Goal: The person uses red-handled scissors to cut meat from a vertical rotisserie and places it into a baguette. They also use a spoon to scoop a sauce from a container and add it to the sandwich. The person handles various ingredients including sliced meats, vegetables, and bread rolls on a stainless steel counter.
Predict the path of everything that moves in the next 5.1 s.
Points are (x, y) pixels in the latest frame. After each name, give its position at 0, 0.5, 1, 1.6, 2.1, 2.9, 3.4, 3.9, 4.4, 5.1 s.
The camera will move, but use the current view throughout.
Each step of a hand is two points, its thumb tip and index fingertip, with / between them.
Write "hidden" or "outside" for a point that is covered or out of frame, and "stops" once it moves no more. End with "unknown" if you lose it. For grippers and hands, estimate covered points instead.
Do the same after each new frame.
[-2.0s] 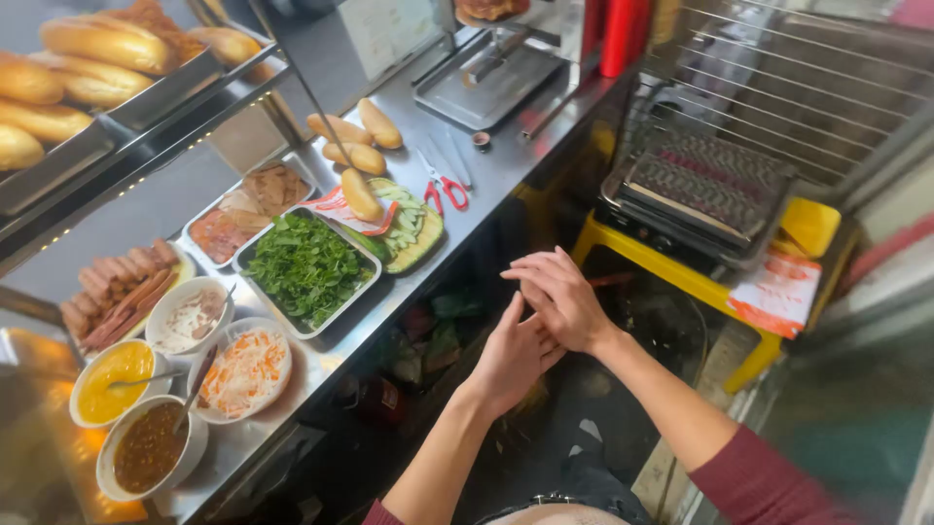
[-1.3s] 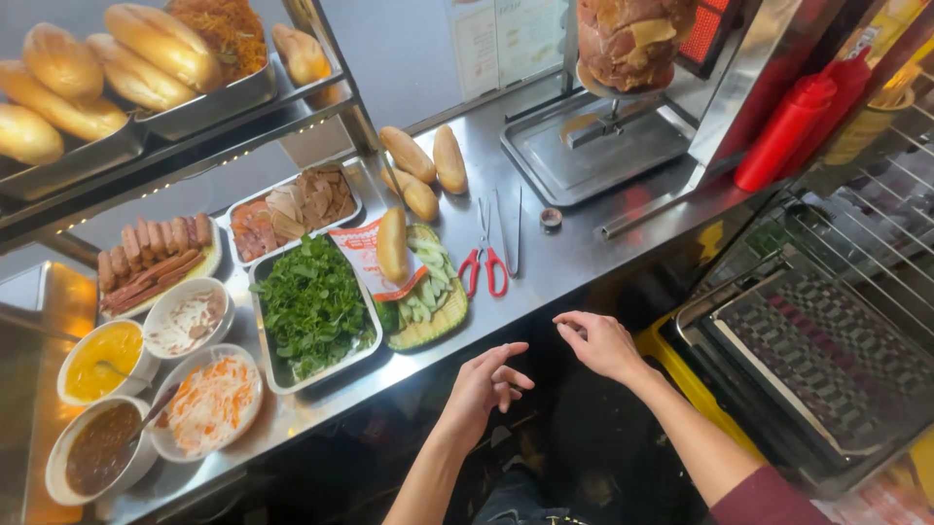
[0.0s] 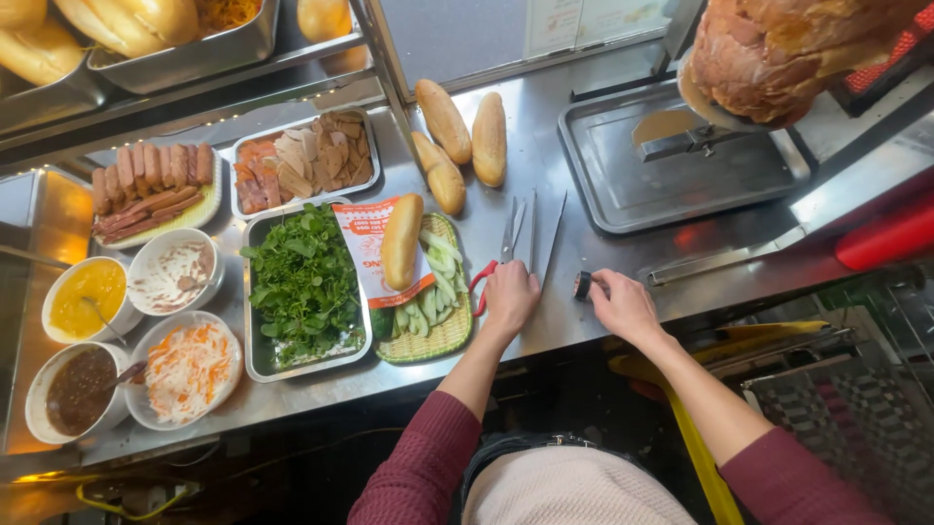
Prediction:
red-handled scissors: (505, 255) (507, 305) (537, 273) (777, 210) (715, 196) (773, 212) (743, 199) (679, 185) (757, 209) (675, 213)
metal tongs: (541, 245) (508, 236) (501, 238) (510, 248) stops
small dark tape roll: (582, 286) (560, 260) stops
stacked meat on rotisserie spit: (788, 52) (788, 52) (788, 52) (803, 34) (800, 39) (802, 37) (803, 37) (809, 32) (813, 32) (815, 27)
left hand: (530, 277)/(524, 283) (497, 273)/(498, 273) (487, 279)/(492, 279) (498, 288)/(498, 291) stops
right hand: (590, 286)/(589, 281) (510, 299)/(510, 272) (527, 296)/(541, 268) (762, 231)/(797, 191) (699, 219)/(728, 176) (753, 233)/(788, 193) (713, 221)/(753, 177) (662, 209)/(689, 164) (736, 234)/(772, 192) (655, 242)/(676, 194)

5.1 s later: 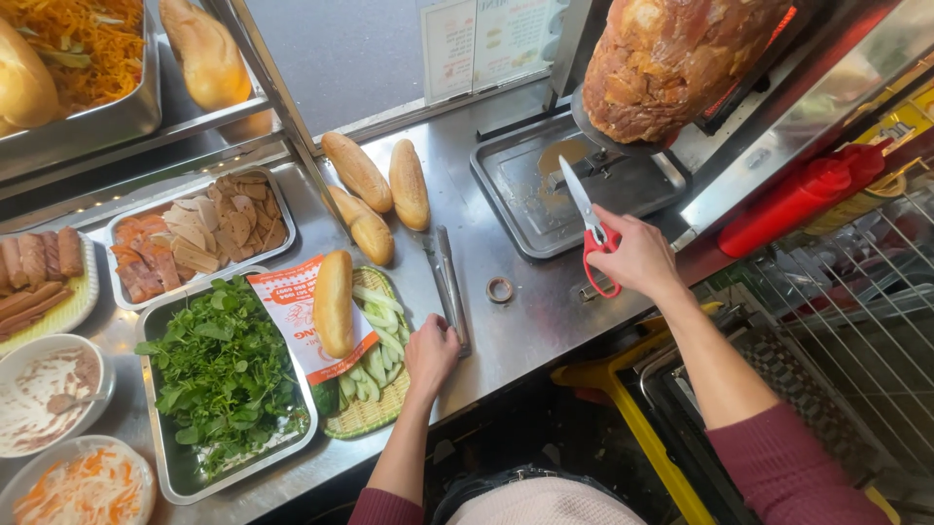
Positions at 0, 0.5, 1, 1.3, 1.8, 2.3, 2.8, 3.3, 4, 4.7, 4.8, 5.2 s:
red-handled scissors: (594, 230) (609, 234) (594, 234) (588, 235) (590, 262) (578, 264) (622, 243) (647, 220) (655, 215) (659, 212) (658, 210) (641, 208)
metal tongs: (448, 289) (447, 289) (446, 283) (444, 281) (429, 280) (417, 277) (414, 289) stops
left hand: (453, 330)/(448, 332) (453, 329)/(449, 331) (470, 324)/(445, 328) (464, 324)/(434, 307) (458, 323)/(424, 288) (460, 313)/(441, 273) (498, 330)/(485, 291) (528, 368)/(515, 315) stops
right hand: (586, 261)/(595, 215) (603, 262)/(617, 220) (584, 259)/(599, 217) (584, 261)/(598, 217) (581, 285)/(601, 244) (575, 292)/(590, 246) (614, 272)/(634, 225) (640, 246)/(664, 204) (651, 238)/(677, 199) (652, 236)/(678, 198) (649, 234)/(674, 196) (630, 230)/(655, 193)

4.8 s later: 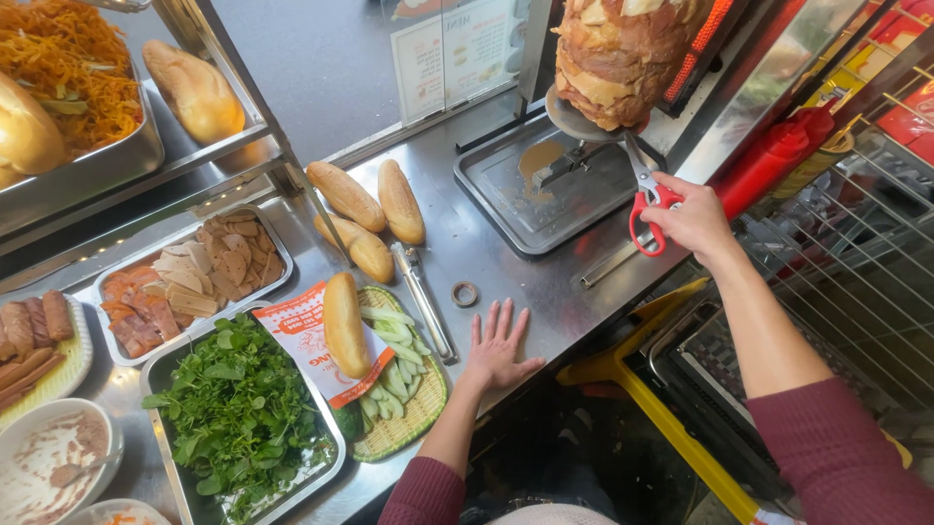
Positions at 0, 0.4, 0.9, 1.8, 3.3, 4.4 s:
red-handled scissors: (647, 191) (631, 191) (596, 179) (615, 186) (548, 169) (540, 149)
stacked meat on rotisserie spit: (625, 58) (623, 59) (622, 59) (620, 57) (625, 35) (625, 36)
right hand: (643, 214)/(659, 177) (625, 213)/(641, 176) (584, 199)/(604, 162) (604, 208)/(623, 171) (539, 189)/(555, 155) (531, 165)/(548, 134)

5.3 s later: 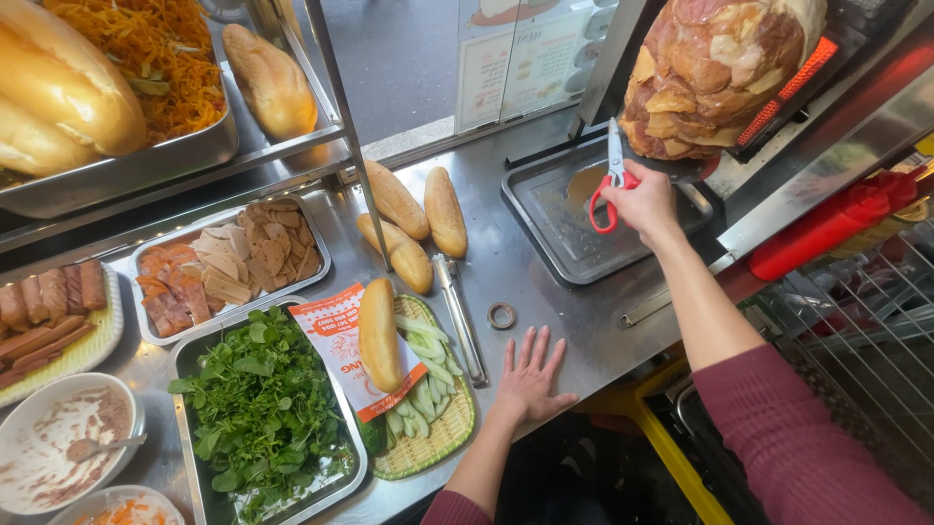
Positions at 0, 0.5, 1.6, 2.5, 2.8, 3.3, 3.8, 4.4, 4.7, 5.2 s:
red-handled scissors: (613, 176) (604, 258) (638, 238) (630, 292) (649, 297) (620, 296) (560, 312) (692, 250) (674, 232) (619, 200)
stacked meat on rotisserie spit: (715, 73) (719, 104) (719, 104) (719, 104) (719, 104) (719, 104) (719, 104) (731, 87) stops
left hand: (580, 398)/(563, 342) (580, 400)/(564, 345) (586, 400)/(568, 343) (589, 400)/(568, 343) (591, 400)/(568, 343) (590, 401)/(569, 344) (581, 379)/(550, 321) (586, 398)/(568, 350) stops
right hand: (598, 193)/(622, 164) (624, 284)/(603, 257) (640, 247)/(648, 227) (661, 334)/(635, 310) (686, 340)/(663, 316) (628, 318)/(624, 292) (586, 317)/(580, 300) (687, 267)/(717, 248) (670, 249)/(701, 231) (616, 211)/(640, 191)

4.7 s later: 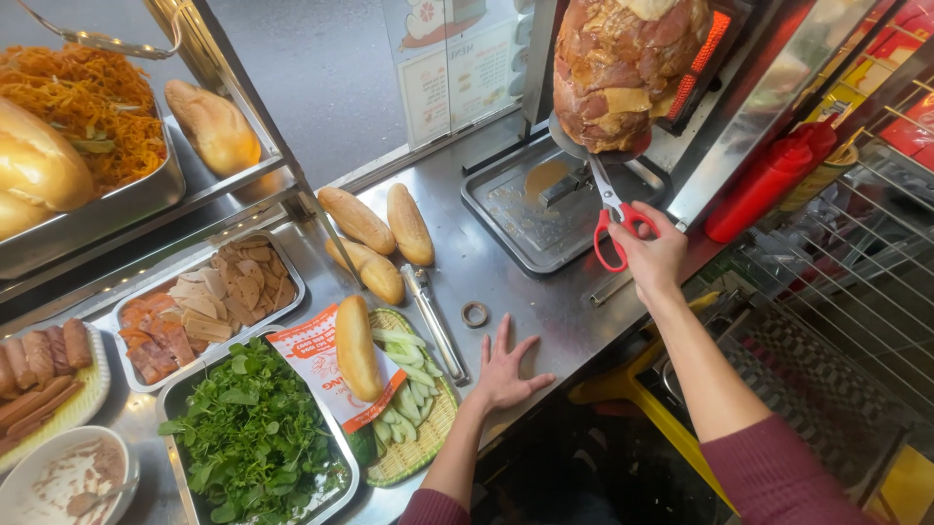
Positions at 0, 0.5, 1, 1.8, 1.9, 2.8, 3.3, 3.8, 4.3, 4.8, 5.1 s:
red-handled scissors: (611, 209) (560, 188) (608, 205) (591, 207) (606, 219) (543, 227) (571, 261) (584, 272) (537, 306) (520, 318) (526, 316)
left hand: (559, 379)/(538, 339) (558, 374)/(539, 339) (559, 377)/(540, 339) (561, 376)/(543, 340) (562, 377)/(543, 340) (558, 378)/(541, 340) (559, 381)/(542, 341) (560, 383)/(544, 341) (545, 361)/(539, 361) (476, 373)/(489, 385) (385, 362)/(376, 362)
right hand: (610, 224)/(636, 203) (558, 198)/(578, 176) (607, 226)/(630, 198) (591, 231)/(604, 199) (609, 246)/(625, 214) (549, 249)/(554, 222) (581, 286)/(576, 262) (602, 303)/(589, 278) (547, 323)/(551, 295) (531, 330)/(534, 307) (480, 362)/(474, 352)

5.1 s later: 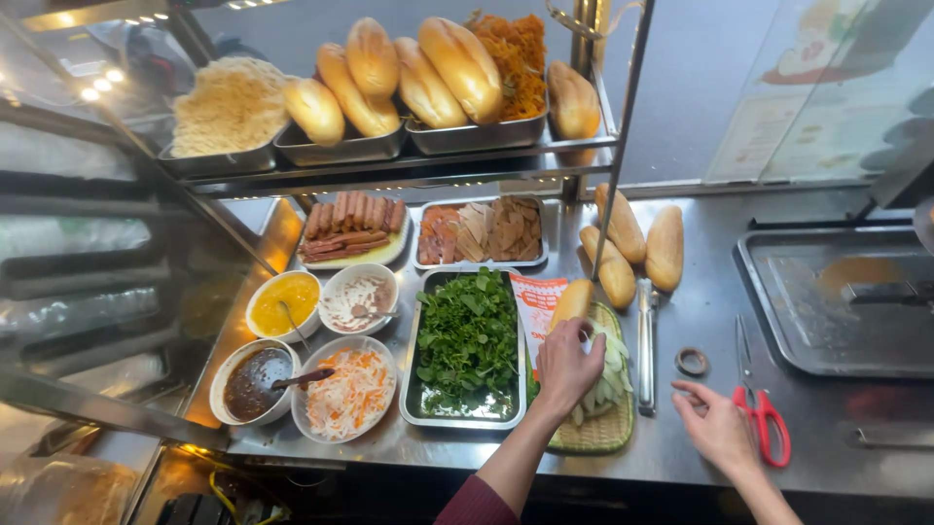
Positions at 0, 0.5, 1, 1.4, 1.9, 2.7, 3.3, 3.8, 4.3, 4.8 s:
small baguette: (571, 306) (566, 270) (572, 237) (573, 249) (573, 249) (573, 249) (573, 249) (573, 249) hidden hidden
left hand: (600, 336)/(590, 332) (577, 289)/(562, 286) (600, 264)/(578, 243) (633, 303)/(635, 302) (655, 353)/(640, 361) (773, 358)/(826, 358) (784, 496)/(801, 472) outside outside outside
right hand: (677, 399)/(674, 387) (696, 405)/(690, 389) (744, 428)/(735, 417) (708, 417)/(700, 404) (702, 421)/(694, 404) (761, 391)/(771, 351) (839, 424)/(800, 406) (626, 453)/(616, 426) outside outside

